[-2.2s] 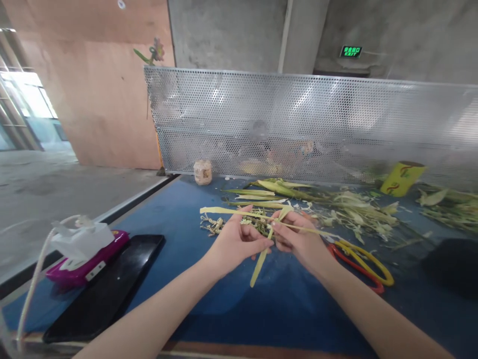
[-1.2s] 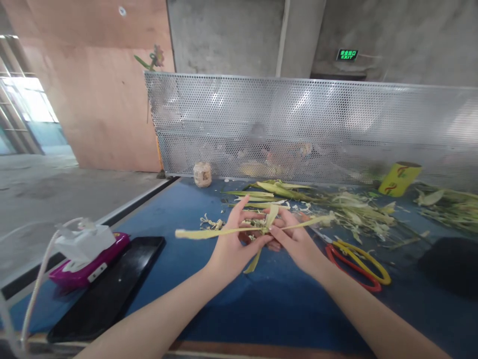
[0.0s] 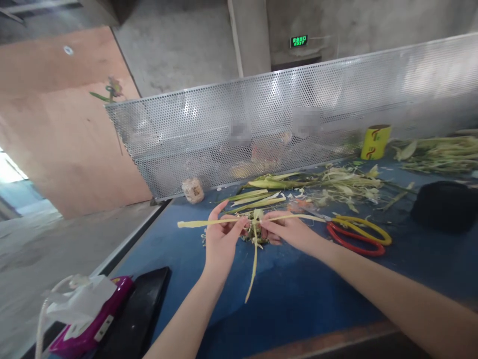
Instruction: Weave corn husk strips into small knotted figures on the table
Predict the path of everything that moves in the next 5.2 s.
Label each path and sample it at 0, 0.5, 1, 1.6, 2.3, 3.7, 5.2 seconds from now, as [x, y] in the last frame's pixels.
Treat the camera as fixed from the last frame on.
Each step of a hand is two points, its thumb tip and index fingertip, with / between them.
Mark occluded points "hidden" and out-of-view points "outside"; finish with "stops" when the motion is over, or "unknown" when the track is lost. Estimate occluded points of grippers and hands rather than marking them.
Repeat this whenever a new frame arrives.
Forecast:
left hand: [248, 217]/[230, 202] [249, 218]/[230, 202] [250, 221]/[233, 201] [249, 218]/[223, 196] [253, 224]/[230, 206] [252, 223]/[233, 205] [249, 221]/[226, 200]
right hand: [259, 224]/[263, 234] [249, 215]/[247, 218] [238, 219]/[243, 221] [248, 212]/[257, 222] [258, 211]/[268, 223] [252, 226]/[250, 225] [249, 224]/[251, 227]

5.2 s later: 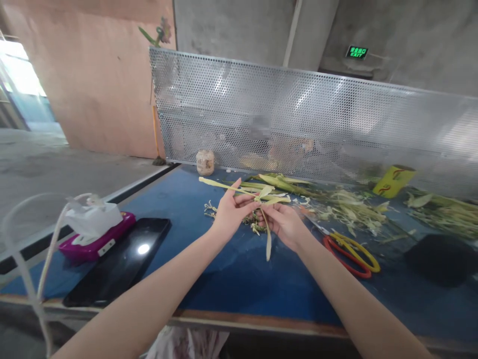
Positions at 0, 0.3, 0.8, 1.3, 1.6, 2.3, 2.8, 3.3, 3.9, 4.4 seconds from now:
knotted pale green corn husk strips: [261, 202] [259, 205] [255, 204] [255, 203] [255, 203] [263, 205] [266, 206] [263, 206] [272, 209] [269, 209]
left hand: [260, 204]/[241, 179] [261, 205]/[242, 178] [252, 200]/[235, 186] [253, 202]/[240, 192] [255, 205]/[242, 193] [264, 209]/[252, 187] [269, 211]/[253, 185] [267, 210]/[256, 193] [275, 225]/[257, 186] [271, 220]/[257, 188]
right hand: [260, 206]/[260, 209] [259, 204]/[257, 214] [265, 211]/[274, 221] [267, 217]/[256, 212] [262, 222]/[253, 217] [262, 205]/[263, 211] [266, 204]/[268, 205] [269, 205]/[271, 211] [267, 208]/[272, 185] [267, 206]/[265, 210]

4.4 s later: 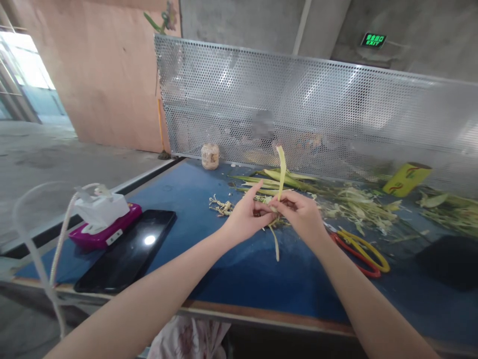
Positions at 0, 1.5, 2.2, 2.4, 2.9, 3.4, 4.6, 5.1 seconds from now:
knotted pale green corn husk strips: [276, 203] [273, 204] [269, 208] [268, 208] [266, 204] [270, 205] [263, 203] [267, 200]
left hand: [277, 215]/[264, 182] [271, 208]/[260, 185] [265, 207]/[257, 182] [263, 208]/[256, 182] [267, 209]/[256, 187] [269, 205]/[263, 187] [267, 202]/[257, 183] [266, 200]/[253, 180]
right hand: [274, 201]/[271, 205] [294, 200]/[272, 197] [276, 211]/[283, 218] [274, 210]/[280, 218] [271, 209]/[274, 214] [280, 206]/[264, 193] [272, 206]/[266, 204] [275, 204]/[269, 205]

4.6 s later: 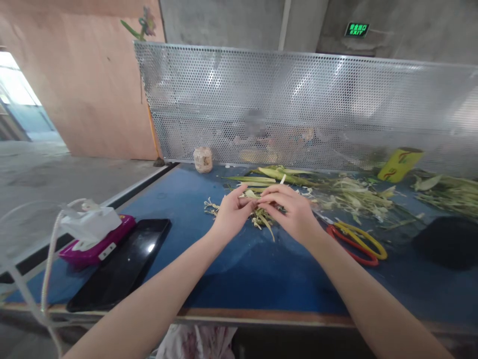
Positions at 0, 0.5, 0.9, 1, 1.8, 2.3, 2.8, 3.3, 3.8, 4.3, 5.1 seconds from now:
knotted pale green corn husk strips: [256, 202] [259, 199] [257, 198] [259, 199] [260, 200] [260, 195] [262, 199] [266, 196] [268, 191] [267, 193] [262, 195]
left hand: [260, 201]/[250, 183] [258, 199]/[246, 180] [259, 203]/[252, 181] [260, 203]/[252, 180] [260, 202]/[252, 176] [259, 195]/[251, 174] [257, 192]/[241, 173] [265, 204]/[245, 174] [265, 205]/[245, 174] [258, 193]/[255, 184] [253, 187]/[234, 167]
right hand: [265, 205]/[258, 203] [267, 202]/[261, 204] [262, 212]/[259, 212] [263, 210]/[261, 201] [261, 209]/[262, 204] [271, 198]/[279, 179] [256, 207]/[259, 194] [263, 198]/[260, 194] [270, 190]/[263, 187] [266, 194]/[263, 196] [261, 202]/[259, 205]

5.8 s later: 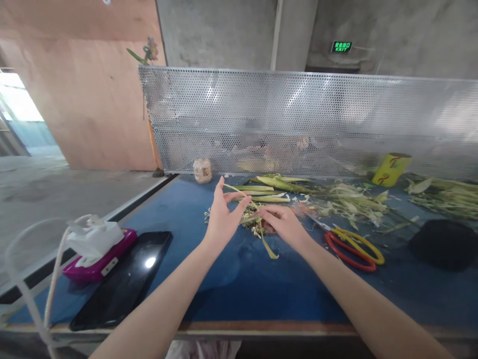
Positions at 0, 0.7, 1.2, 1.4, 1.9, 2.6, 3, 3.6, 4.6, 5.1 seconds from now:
knotted pale green corn husk strips: [257, 209] [258, 213] [259, 213] [258, 211] [265, 213] [266, 212] [264, 208] [268, 206] [267, 207] [263, 210]
left hand: [248, 197]/[226, 176] [266, 215]/[249, 183] [263, 213]/[248, 181] [260, 213]/[247, 179] [270, 222]/[237, 174] [259, 209]/[249, 174] [249, 200]/[230, 168] [261, 214]/[246, 177] [266, 219]/[237, 181] [268, 217]/[236, 179]
right hand: [258, 211]/[256, 221] [260, 207]/[264, 201] [271, 198]/[271, 193] [271, 203]/[268, 198] [260, 218]/[255, 207] [260, 217]/[256, 215] [260, 214]/[258, 212] [264, 210]/[261, 206] [269, 196]/[260, 203] [266, 202]/[255, 193]

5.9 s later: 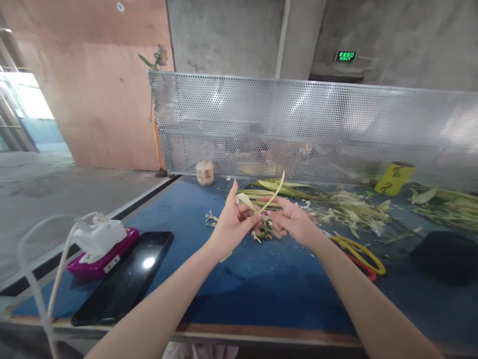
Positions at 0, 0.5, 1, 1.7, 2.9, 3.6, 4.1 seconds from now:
knotted pale green corn husk strips: [261, 211] [263, 214] [263, 217] [257, 221] [266, 209] [262, 208] [261, 214]
left hand: [264, 214]/[236, 182] [266, 218]/[233, 184] [268, 221]/[243, 188] [259, 208]/[231, 180] [262, 214]/[242, 181] [262, 217]/[232, 181] [267, 217]/[245, 182]
right hand: [267, 212]/[258, 200] [268, 208]/[258, 207] [271, 204]/[263, 209] [255, 221]/[255, 227] [263, 216]/[265, 211] [267, 209]/[262, 196] [269, 215]/[265, 191]

